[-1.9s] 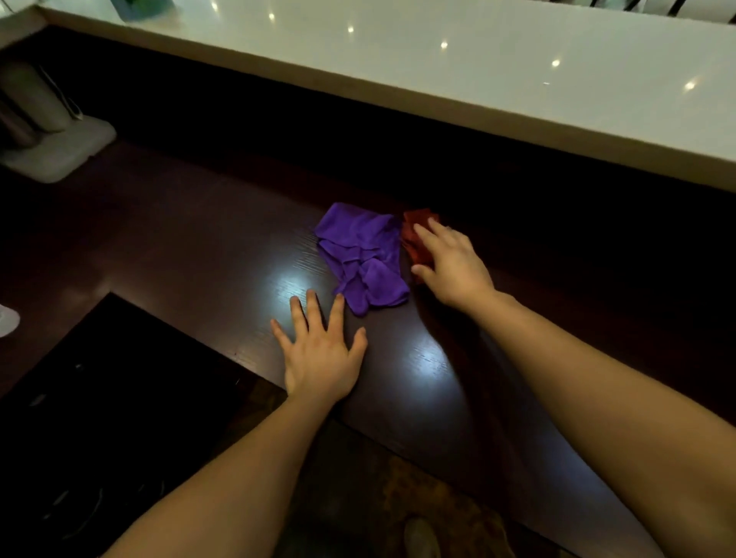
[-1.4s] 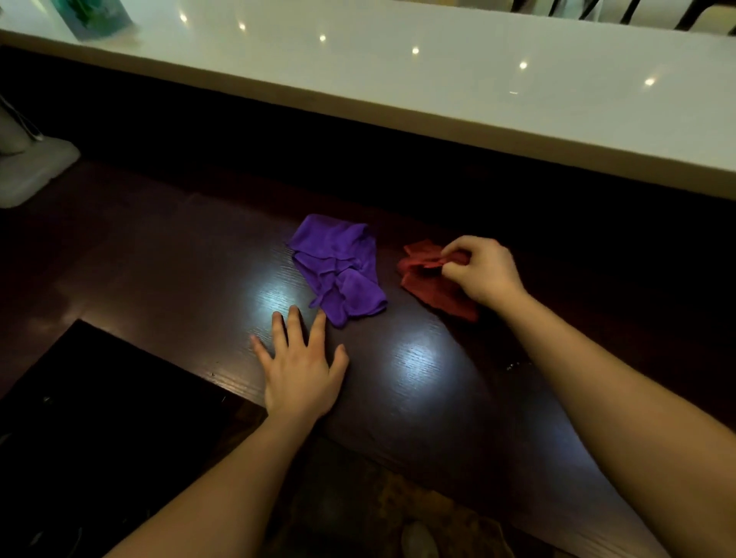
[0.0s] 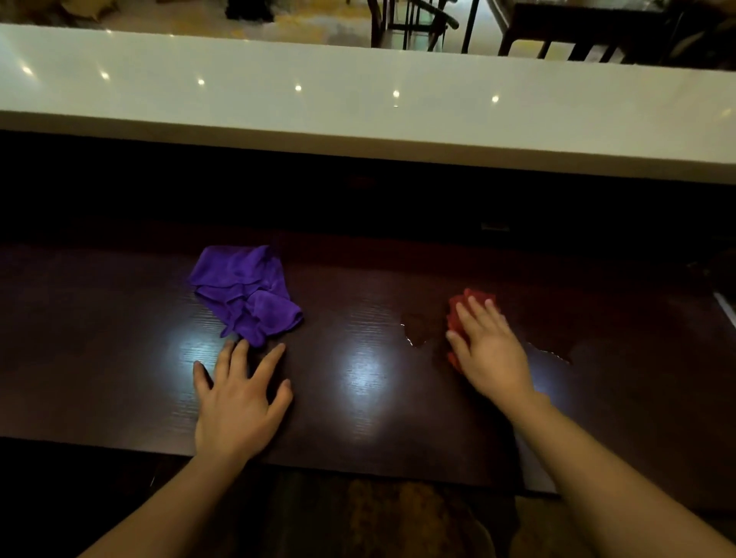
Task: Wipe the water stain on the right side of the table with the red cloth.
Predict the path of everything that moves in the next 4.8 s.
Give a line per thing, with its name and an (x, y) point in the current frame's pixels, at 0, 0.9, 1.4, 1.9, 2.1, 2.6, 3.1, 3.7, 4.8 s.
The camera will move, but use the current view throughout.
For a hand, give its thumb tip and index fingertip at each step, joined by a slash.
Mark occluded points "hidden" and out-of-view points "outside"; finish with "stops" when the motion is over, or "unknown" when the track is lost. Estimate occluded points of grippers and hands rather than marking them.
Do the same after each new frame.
red cloth: (471, 324) (464, 331) (471, 309) (408, 332) (409, 357) (457, 322) (453, 328) (455, 340) (400, 349)
left hand: (285, 380)/(276, 344) (336, 376)/(325, 344) (341, 369)/(332, 334) (340, 368)/(331, 334) (339, 369)/(331, 334) (339, 369)/(331, 336) (328, 368)/(326, 340) stops
right hand: (451, 333)/(461, 304) (447, 338)/(455, 311) (452, 312)/(461, 290) (388, 352)/(389, 322) (411, 380)/(399, 352) (438, 333)/(441, 313) (456, 324)/(449, 315) (421, 356)/(434, 320) (377, 378)/(377, 339)

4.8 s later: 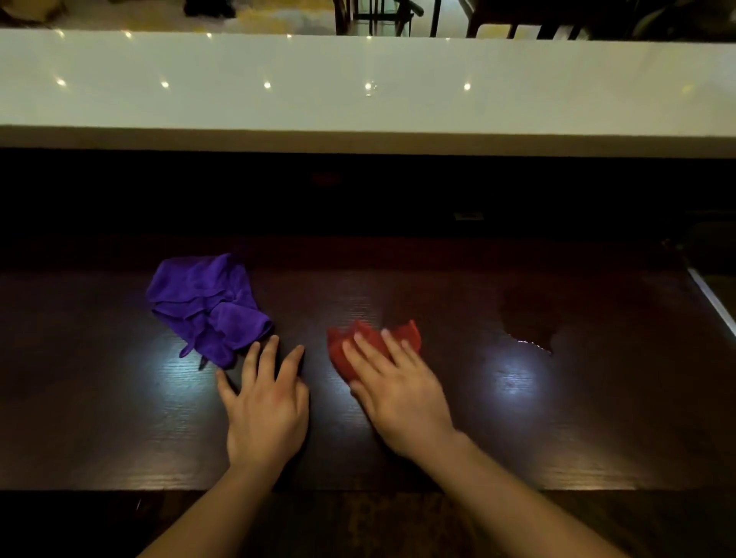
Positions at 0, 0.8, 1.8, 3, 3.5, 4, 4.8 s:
red cloth: (373, 354) (595, 350) (520, 317) (495, 360) (431, 329) (406, 346) (394, 349)
left hand: (298, 380)/(296, 351) (340, 362)/(310, 333) (359, 370)/(352, 334) (355, 368)/(351, 334) (355, 369)/(352, 336) stops
right hand: (352, 387)/(350, 345) (566, 351)/(584, 328) (496, 324)/(501, 295) (486, 388)/(481, 353) (423, 361)/(416, 327) (399, 376)/(389, 339) (382, 366)/(379, 328)

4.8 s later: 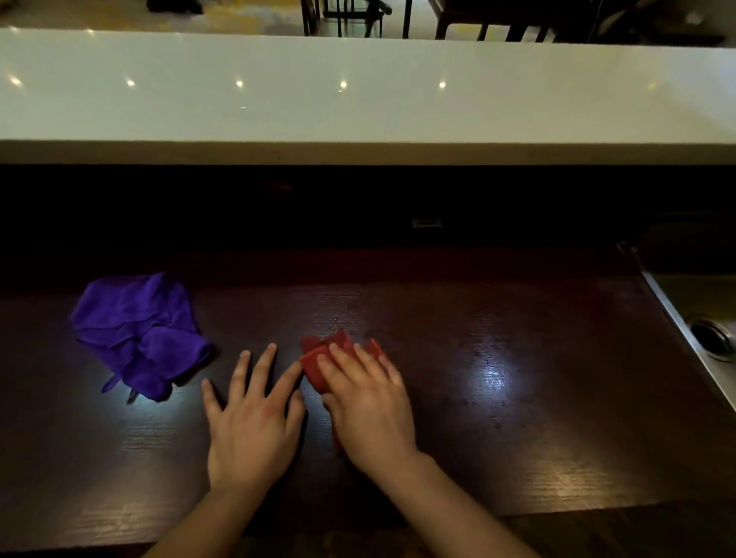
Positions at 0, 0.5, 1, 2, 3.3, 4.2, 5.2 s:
red cloth: (340, 372) (352, 283) (340, 310) (528, 342) (459, 339) (357, 340) (503, 291)
left hand: (297, 393)/(297, 362) (298, 395)/(300, 361) (280, 393)/(282, 371) (305, 397)/(297, 360) (311, 388)/(297, 361) (305, 392)/(295, 363) (303, 395)/(297, 364)
right hand: (327, 392)/(324, 349) (332, 296)/(335, 265) (320, 320)/(322, 287) (501, 355)/(510, 324) (448, 358)/(447, 325) (346, 365)/(339, 328) (479, 296)/(491, 272)

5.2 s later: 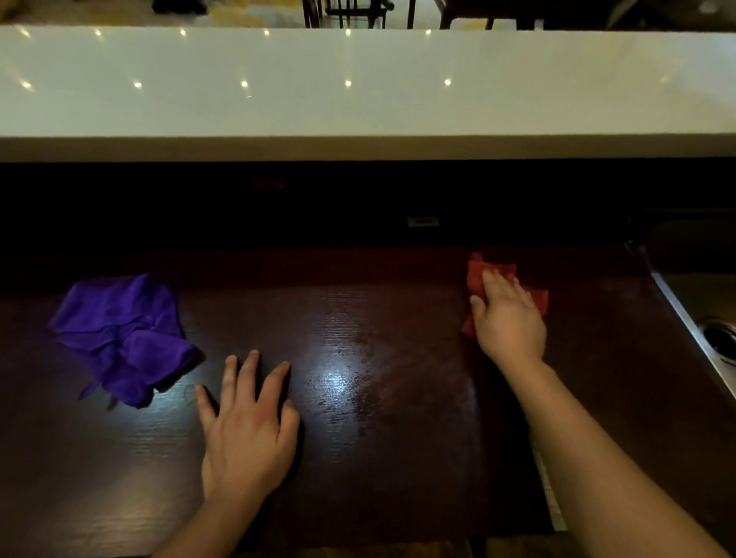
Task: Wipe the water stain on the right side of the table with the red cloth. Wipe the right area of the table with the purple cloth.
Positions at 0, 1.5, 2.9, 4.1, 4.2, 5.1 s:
red cloth: (500, 293) (269, 298) (251, 303) stops
purple cloth: (123, 336) (123, 336) (123, 336) (320, 418) (352, 346) (377, 439)
left hand: (287, 403)/(284, 369) (185, 447)/(195, 406) (163, 440)/(169, 408) (162, 435)/(170, 403) (165, 434)/(168, 403) (272, 416)/(270, 376)
right hand: (476, 298)/(489, 272) (252, 313)/(260, 278) (164, 318)/(164, 270) (297, 453)/(302, 400) (321, 363)/(336, 324) (359, 479)/(356, 424)

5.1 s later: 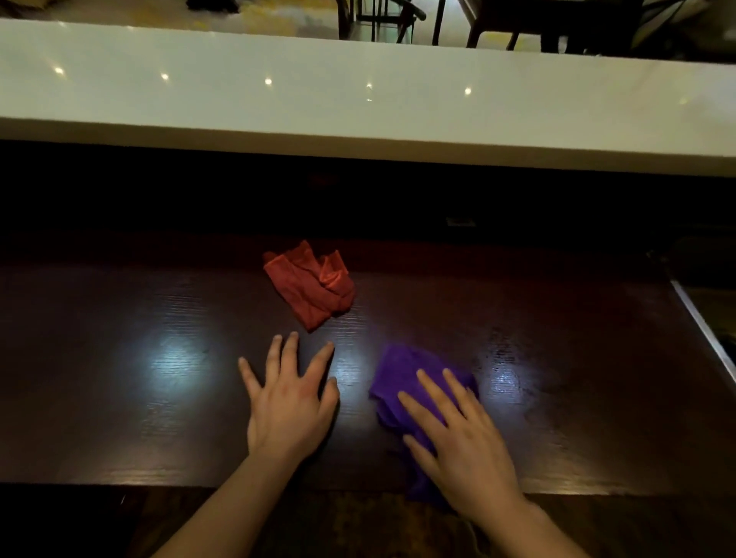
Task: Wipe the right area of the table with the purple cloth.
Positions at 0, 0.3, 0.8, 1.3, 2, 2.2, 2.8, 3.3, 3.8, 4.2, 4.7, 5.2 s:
purple cloth: (422, 408) (482, 334) (522, 381) (581, 393) (533, 399) (609, 370) (562, 321) (485, 298) (451, 303) (567, 292) (575, 324) (593, 395)
left hand: (330, 382)/(326, 348) (343, 388)/(344, 354) (390, 388)/(389, 355) (393, 393)/(388, 358) (396, 391)/(391, 353) (396, 390)/(392, 353) (394, 391)/(392, 354) (388, 390)/(386, 355) stops
right hand: (407, 440)/(404, 394) (457, 337)/(465, 310) (498, 392)/(506, 361) (549, 395)/(563, 372) (519, 416)/(519, 378) (591, 366)/(605, 343) (547, 315)/(559, 297) (471, 296)/(477, 275) (440, 304)/(442, 281) (554, 287)/(565, 268) (570, 324)/(577, 301) (588, 405)/(587, 377)

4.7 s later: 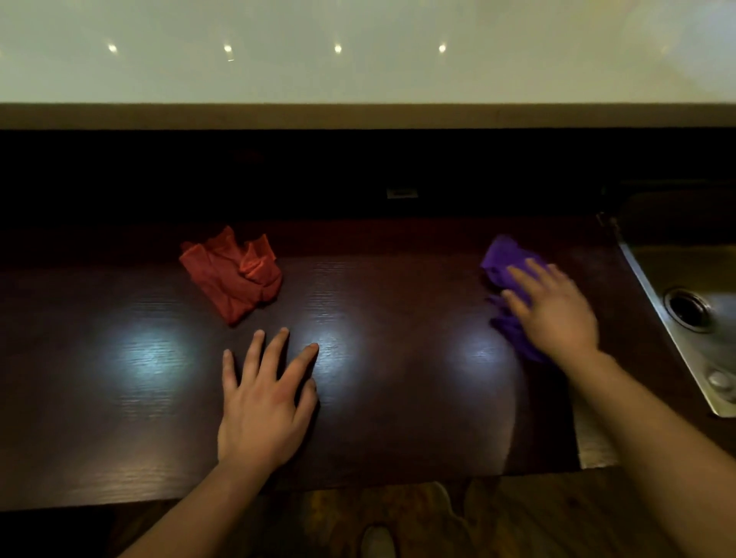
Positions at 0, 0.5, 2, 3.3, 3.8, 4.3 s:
purple cloth: (519, 296) (531, 369) (334, 354) (150, 367) (130, 294) (125, 315)
left hand: (309, 382)/(311, 348) (310, 384)/(311, 348) (259, 397)/(258, 357) (100, 398)/(98, 369) (97, 399)/(94, 365) (95, 403)/(92, 368)
right hand: (512, 297)/(521, 272) (523, 381)/(526, 351) (322, 386)/(320, 349) (135, 382)/(133, 350) (107, 307)/(117, 276) (93, 333)/(97, 284)

